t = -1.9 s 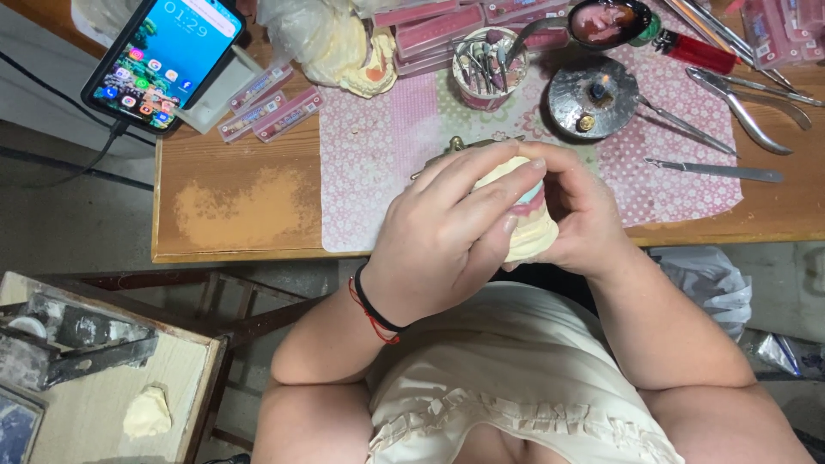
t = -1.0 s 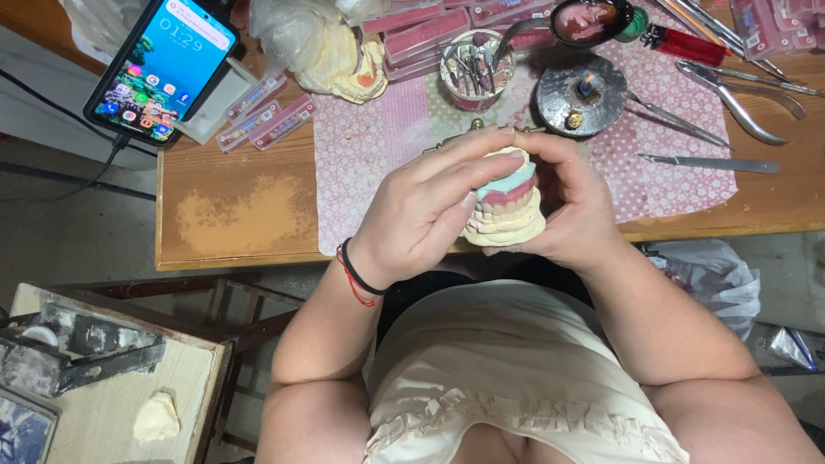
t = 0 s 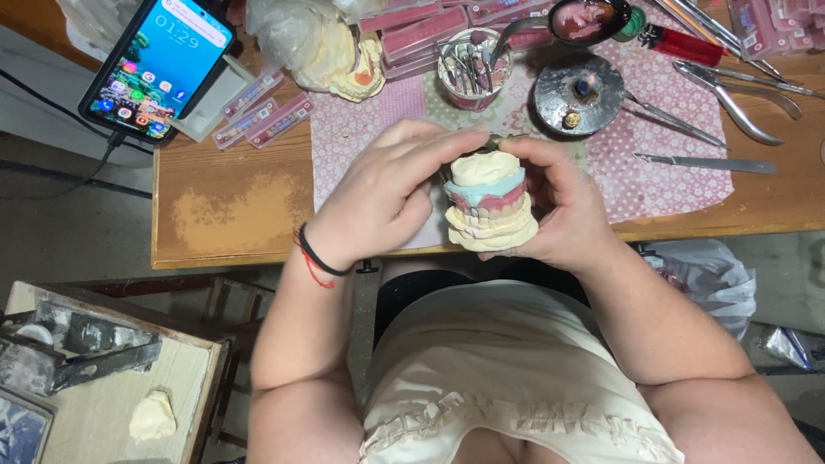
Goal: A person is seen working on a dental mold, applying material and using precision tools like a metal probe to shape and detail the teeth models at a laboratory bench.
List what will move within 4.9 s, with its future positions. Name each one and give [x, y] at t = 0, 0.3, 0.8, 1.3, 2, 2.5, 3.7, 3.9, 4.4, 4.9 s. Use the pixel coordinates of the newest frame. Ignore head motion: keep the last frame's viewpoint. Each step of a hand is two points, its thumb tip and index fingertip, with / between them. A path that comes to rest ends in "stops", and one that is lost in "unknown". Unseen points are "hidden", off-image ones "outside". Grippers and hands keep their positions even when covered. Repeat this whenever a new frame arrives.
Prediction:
brass articulator with plaster dental models and pink wax denture: [489, 197] [484, 200] [475, 198] [476, 200] [489, 195] [514, 173] [516, 162] [514, 168] [516, 169] [508, 163]
double-ended metal wax spatula: [673, 120] [673, 120] [673, 120] [673, 120] [673, 120] [671, 115] [693, 94] [689, 92] [698, 82] [726, 22]
left hand: [417, 182]/[481, 137] [436, 178]/[503, 135] [470, 185]/[491, 147] [478, 191]/[489, 147] [488, 188]/[494, 143] [501, 170]/[509, 129] [494, 161]/[511, 121] [526, 179]/[514, 127] [507, 169]/[507, 125] [531, 177]/[497, 129]
right hand: [488, 263]/[510, 148] [482, 260]/[504, 151] [473, 244]/[491, 151] [470, 241]/[502, 151] [479, 239]/[513, 147] [668, 136]/[695, 124] [695, 79]/[656, 79] [697, 77]/[660, 80] [710, 65]/[686, 73] [726, 4]/[706, 17]

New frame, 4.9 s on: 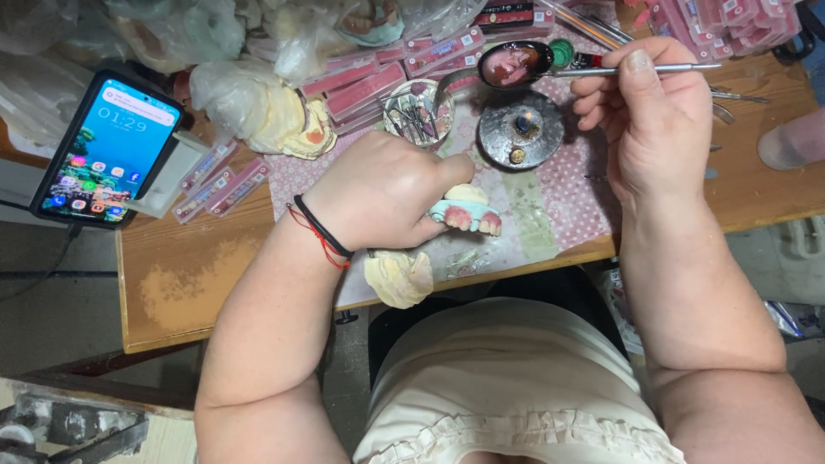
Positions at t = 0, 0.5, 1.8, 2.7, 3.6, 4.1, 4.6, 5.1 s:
double-ended metal wax spatula: [632, 70] [633, 77] [563, 186] [560, 179] [580, 171] [566, 174] [552, 178] [556, 176]
left hand: [482, 227]/[445, 184] [463, 212]/[444, 183] [461, 227]/[459, 204] [469, 234]/[459, 205] [464, 224]/[461, 201] [468, 230]/[458, 203] [466, 229]/[457, 204] [472, 235]/[456, 204]
right hand: [629, 54]/[616, 62] [648, 63]/[629, 70] [583, 171]/[565, 177] [579, 160]/[560, 168] [589, 154]/[573, 164] [584, 150]/[564, 162] [568, 157]/[551, 170] [576, 152]/[559, 168]

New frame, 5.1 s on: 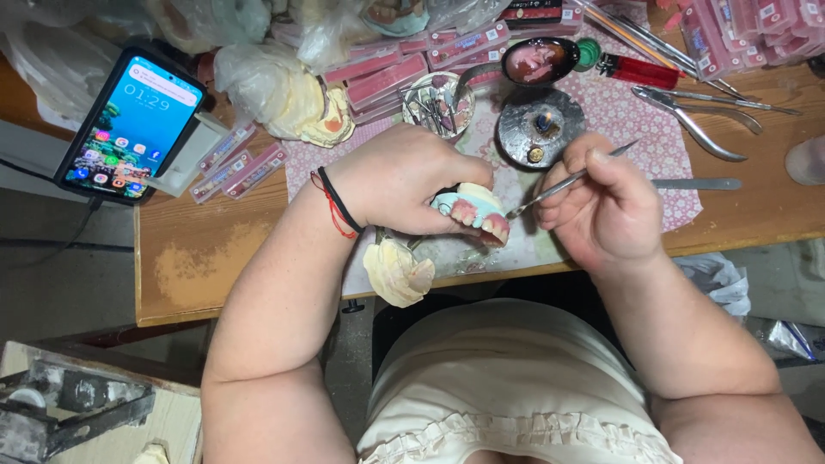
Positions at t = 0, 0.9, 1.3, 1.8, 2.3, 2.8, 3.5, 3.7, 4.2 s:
brass articulator with plaster dental models and pink wax denture: [465, 213] [463, 208] [461, 197] [437, 190] [463, 254] [427, 206] [400, 113] [403, 112] [409, 119]
double-ended metal wax spatula: [574, 177] [695, 161] [575, 229] [578, 229] [608, 188] [708, 138] [683, 95] [656, 79] [660, 80]
left hand: [484, 232]/[470, 201] [484, 200]/[504, 163] [477, 136]/[482, 105] [402, 143]/[379, 106] [386, 195]/[441, 231] [454, 227]/[469, 215] [428, 118]/[423, 93] [430, 118]/[428, 96] [433, 123]/[432, 103]
right hand: [595, 154]/[577, 169] [673, 136]/[642, 139] [503, 343]/[558, 272] [481, 306]/[555, 261] [581, 291]/[615, 212] [687, 136]/[659, 104] [667, 77]/[646, 82] [652, 62]/[632, 67] [665, 68]/[640, 69]

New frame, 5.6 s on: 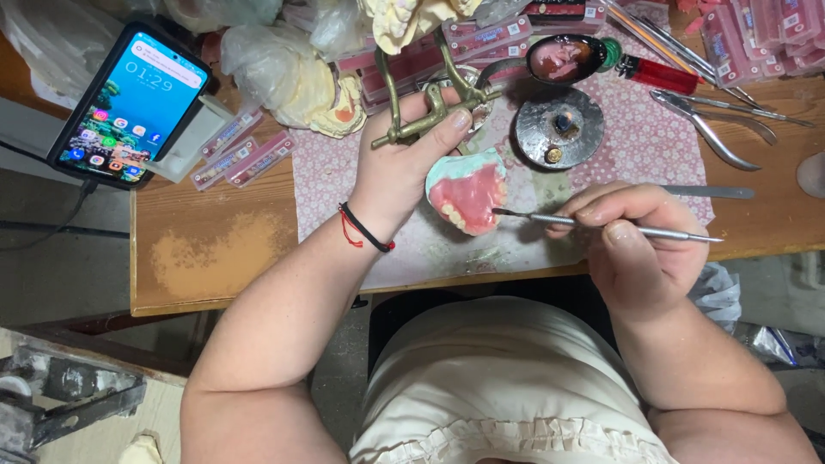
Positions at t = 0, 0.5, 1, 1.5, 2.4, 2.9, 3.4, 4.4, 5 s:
double-ended metal wax spatula: [606, 227] [660, 220] [661, 127] [660, 129] [662, 130] [618, 248] [611, 266] [618, 241] [609, 231]
right hand: [612, 228]/[589, 219] [645, 210]/[623, 199] [667, 113]/[647, 117] [669, 115]/[647, 118] [670, 117]/[649, 119] [613, 243]/[582, 239] [601, 261]/[573, 254] [616, 237]/[585, 228] [611, 231]/[578, 220]

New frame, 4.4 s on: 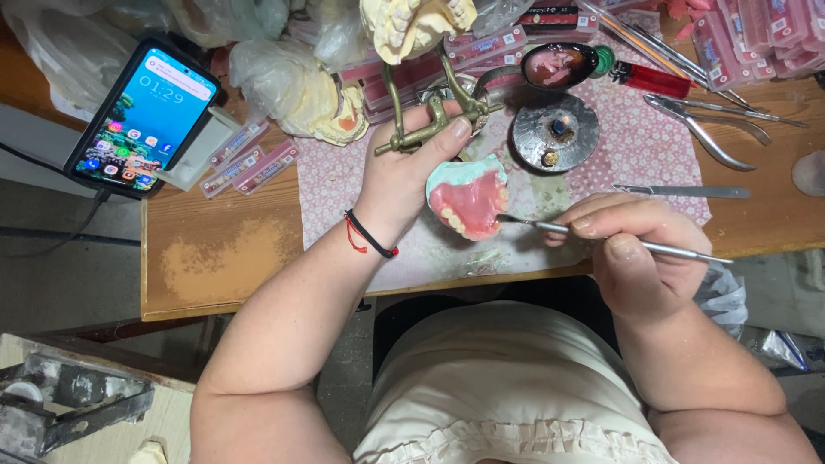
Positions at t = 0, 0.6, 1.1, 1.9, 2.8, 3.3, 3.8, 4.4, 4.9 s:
brass articulator with plaster dental models and pink wax denture: [434, 124] [435, 126] [435, 125] [432, 123] [435, 115] [438, 117] [448, 140] [442, 290] [404, 229]
double-ended metal wax spatula: [612, 240] [604, 230] [607, 236] [641, 201] [684, 103] [635, 141] [639, 150] stops
left hand: [462, 129]/[461, 108] [463, 132]/[463, 111] [463, 131]/[462, 110] [461, 128]/[461, 108] [457, 120]/[455, 105] [458, 120]/[457, 105] [466, 149]/[463, 140] [432, 238]/[442, 244] [397, 182]/[386, 159]
right hand: [611, 236]/[580, 228] [606, 230]/[574, 221] [604, 234]/[575, 226] [637, 194]/[601, 179] [673, 137]/[678, 112] [646, 139]/[643, 128] [708, 142]/[668, 137] [554, 314]/[534, 208] [473, 326]/[473, 191]

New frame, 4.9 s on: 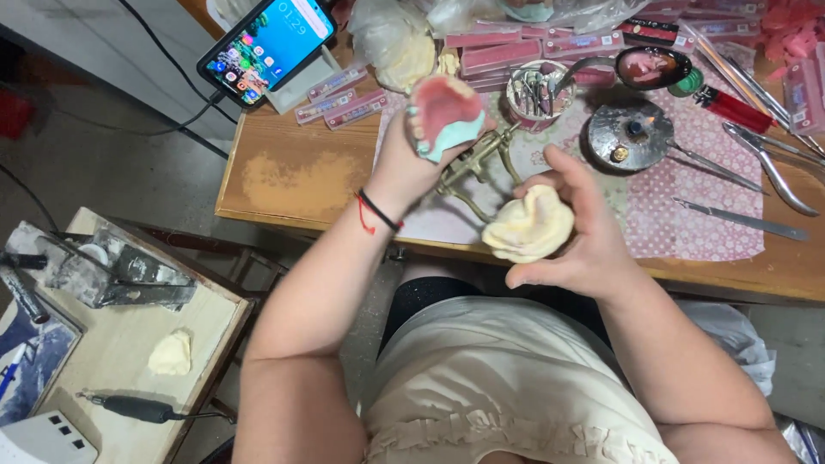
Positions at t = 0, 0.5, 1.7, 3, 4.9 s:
brass articulator with plaster dental models and pink wax denture: [485, 168] [509, 190] [502, 192] [498, 200] [498, 200]
left hand: [480, 137]/[476, 114] [521, 146]/[519, 156] [474, 157]/[502, 132] outside [338, 359]/[364, 304]
right hand: [515, 281]/[550, 156] [507, 247]/[536, 154] [516, 244]/[542, 160] [684, 412]/[588, 354] [472, 337]/[450, 296]

